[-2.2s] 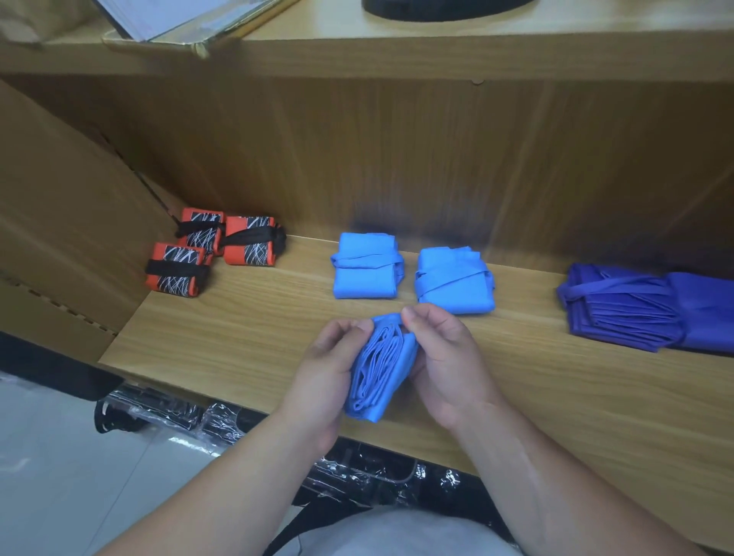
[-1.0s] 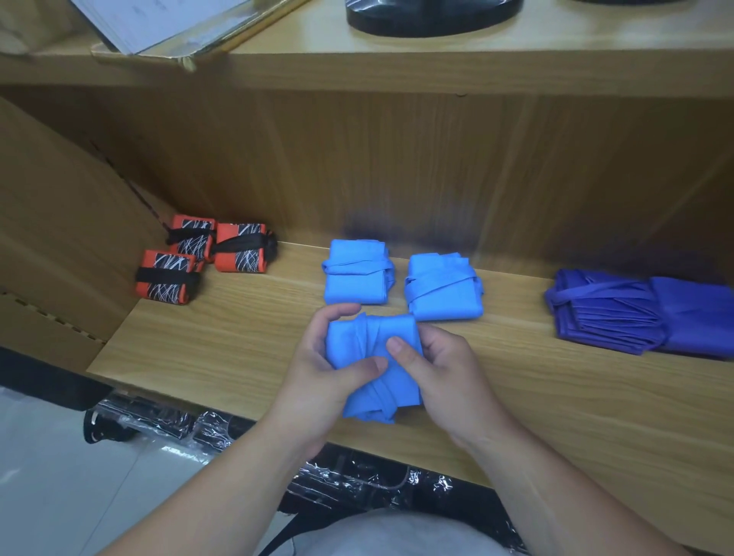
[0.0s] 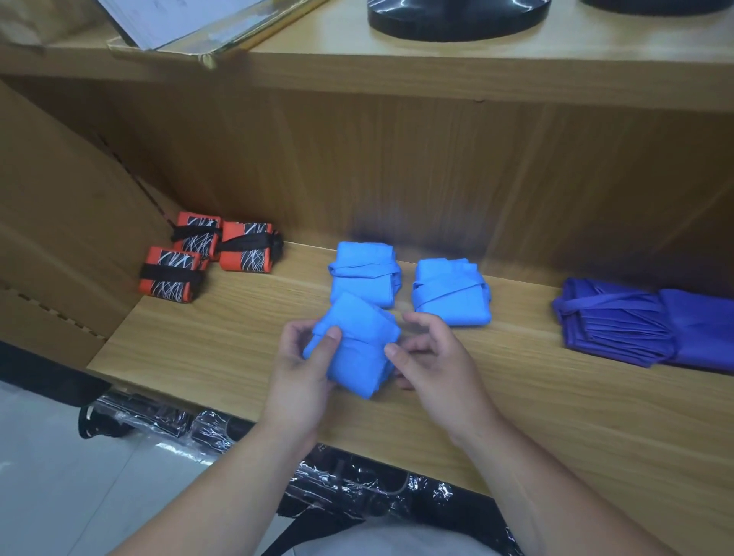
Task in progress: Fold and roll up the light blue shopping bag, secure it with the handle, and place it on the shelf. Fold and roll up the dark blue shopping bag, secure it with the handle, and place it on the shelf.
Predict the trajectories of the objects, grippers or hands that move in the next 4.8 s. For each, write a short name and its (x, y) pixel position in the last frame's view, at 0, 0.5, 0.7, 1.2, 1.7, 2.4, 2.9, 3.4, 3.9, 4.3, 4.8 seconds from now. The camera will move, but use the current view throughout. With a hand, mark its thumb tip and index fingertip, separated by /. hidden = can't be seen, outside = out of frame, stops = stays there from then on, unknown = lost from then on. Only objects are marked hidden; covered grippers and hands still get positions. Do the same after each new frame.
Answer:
light blue folded shopping bag: (357, 343) (361, 342) (361, 339) (354, 334) (336, 326) stops
light blue folded shopping bag: (452, 291) (445, 286) (438, 286) (427, 284) stops
left hand: (335, 328)/(329, 329) (364, 372)/(365, 335) (360, 365)/(364, 325) (342, 358)/(358, 323) (532, 518)/(534, 457) outside outside outside outside outside outside
right hand: (386, 346)/(398, 319) (418, 324)/(426, 307) (424, 332)/(424, 300) (413, 343)/(432, 304) outside outside outside outside outside outside outside

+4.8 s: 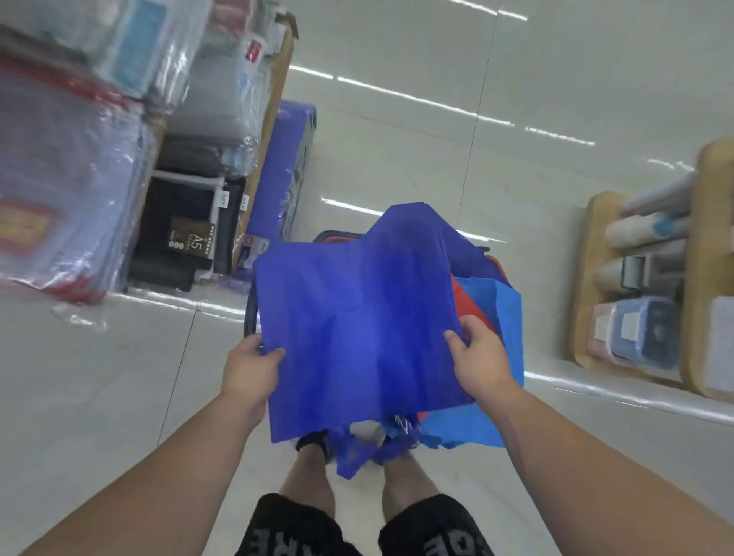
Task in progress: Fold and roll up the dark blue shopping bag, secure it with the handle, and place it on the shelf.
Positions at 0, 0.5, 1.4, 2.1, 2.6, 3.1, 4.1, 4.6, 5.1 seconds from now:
dark blue shopping bag: (362, 332) (439, 398) hidden hidden hidden hidden hidden hidden hidden
left hand: (280, 351)/(286, 342) (100, 455)/(157, 419) unknown
right hand: (450, 330)/(447, 334) (630, 477)/(610, 422) unknown

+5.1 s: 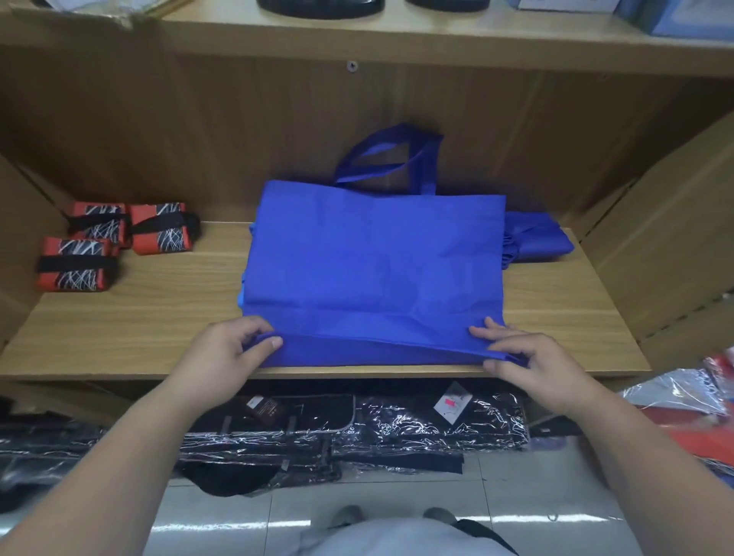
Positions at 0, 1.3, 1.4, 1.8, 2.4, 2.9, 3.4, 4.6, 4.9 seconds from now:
dark blue shopping bag: (376, 275) (381, 283) (380, 284) (380, 289) (382, 313) (382, 311) (381, 313) (380, 335) (383, 338)
left hand: (278, 342)/(276, 343) (287, 367)/(283, 344) (286, 385)/(280, 345) (275, 361)/(273, 335) (274, 329)/(264, 328) (276, 307)/(268, 303) (279, 343)/(273, 328) (280, 331)/(241, 300) (291, 332)/(252, 310)
right hand: (480, 369)/(474, 364) (477, 346)/(479, 335) (476, 373)/(478, 337) (491, 373)/(495, 355) (487, 332)/(505, 339) (484, 336)/(494, 324) (489, 329)/(504, 320) (498, 311)/(506, 324) (494, 309)/(510, 318)

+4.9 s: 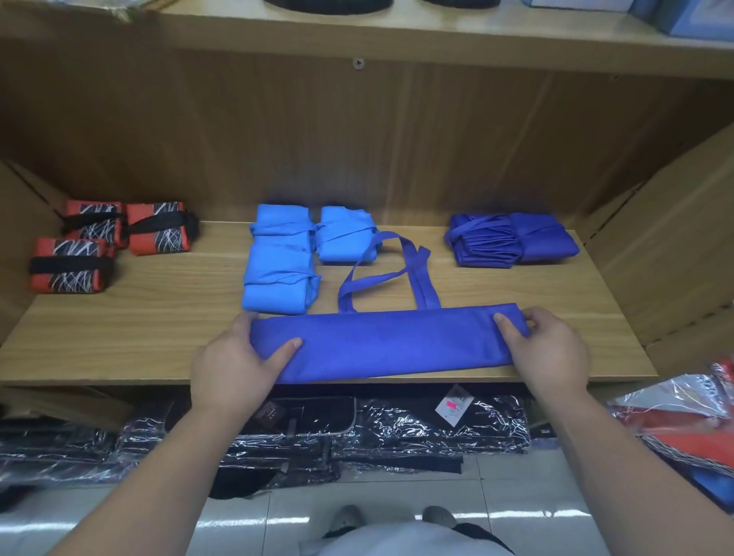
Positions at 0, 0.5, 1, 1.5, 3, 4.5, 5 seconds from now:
dark blue shopping bag: (388, 343) (391, 346) (386, 346) (383, 339) (448, 311) (443, 326) (454, 333)
left hand: (293, 337)/(253, 314) (300, 346)/(263, 333) (304, 353)/(276, 345) (286, 343)/(289, 333) (446, 310)/(440, 280) (474, 378)/(464, 341) (458, 364)/(440, 348)
right hand: (500, 313)/(516, 322) (404, 376)/(391, 333) (394, 383)/(376, 337) (390, 387)/(375, 335) (497, 328)/(470, 313) (491, 349)/(462, 339) (506, 357)/(443, 322)

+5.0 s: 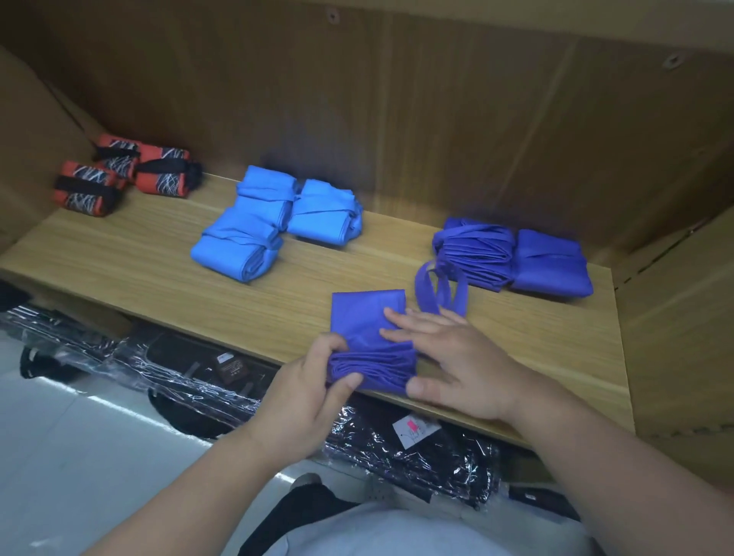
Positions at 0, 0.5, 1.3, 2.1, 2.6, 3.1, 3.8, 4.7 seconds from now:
dark blue shopping bag: (370, 342) (377, 349) (372, 357) (373, 358) (370, 346) (360, 311) (330, 296) (341, 255)
left hand: (357, 376)/(349, 353) (355, 321)/(353, 332) (343, 322)/(346, 322) (366, 335)/(354, 316) (366, 321)/(367, 312) (354, 285)/(350, 277) (320, 265)/(321, 261) (323, 227)/(337, 218)
right hand: (403, 386)/(380, 328) (388, 339)/(393, 327) (379, 326)/(378, 322) (375, 338)/(389, 329) (377, 316)/(384, 317) (379, 318)/(391, 261) (412, 329)/(419, 325) (426, 288)/(421, 327)

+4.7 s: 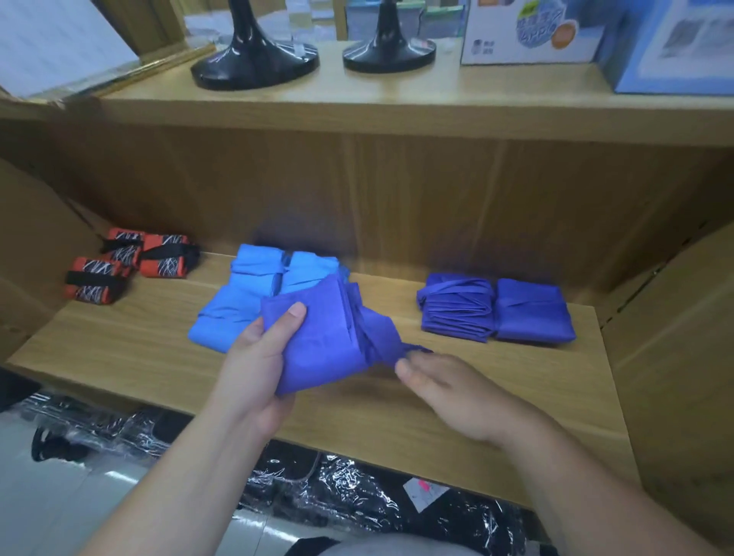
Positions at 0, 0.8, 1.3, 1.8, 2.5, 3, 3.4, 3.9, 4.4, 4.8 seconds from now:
dark blue shopping bag: (321, 334) (364, 379) (360, 389) (355, 393) (351, 396) (342, 401) (354, 396) (338, 408) (346, 392) (353, 392)
left hand: (303, 308)/(316, 298) (345, 371)/(361, 363) (359, 368)/(371, 368) (350, 369)/(362, 371) (351, 356)/(356, 373) (321, 360)/(336, 363) (339, 361)/(345, 370) (327, 359)/(328, 369) (318, 336)/(325, 352) (330, 335)/(352, 328)
right hand: (399, 364)/(409, 392) (412, 315)/(354, 355) (382, 356)/(363, 369) (371, 373)/(368, 359) (384, 362)/(378, 368) (358, 357)/(345, 362) (361, 339)/(355, 365) (357, 359)/(355, 376) (361, 350)/(363, 351) (366, 332)/(354, 327)

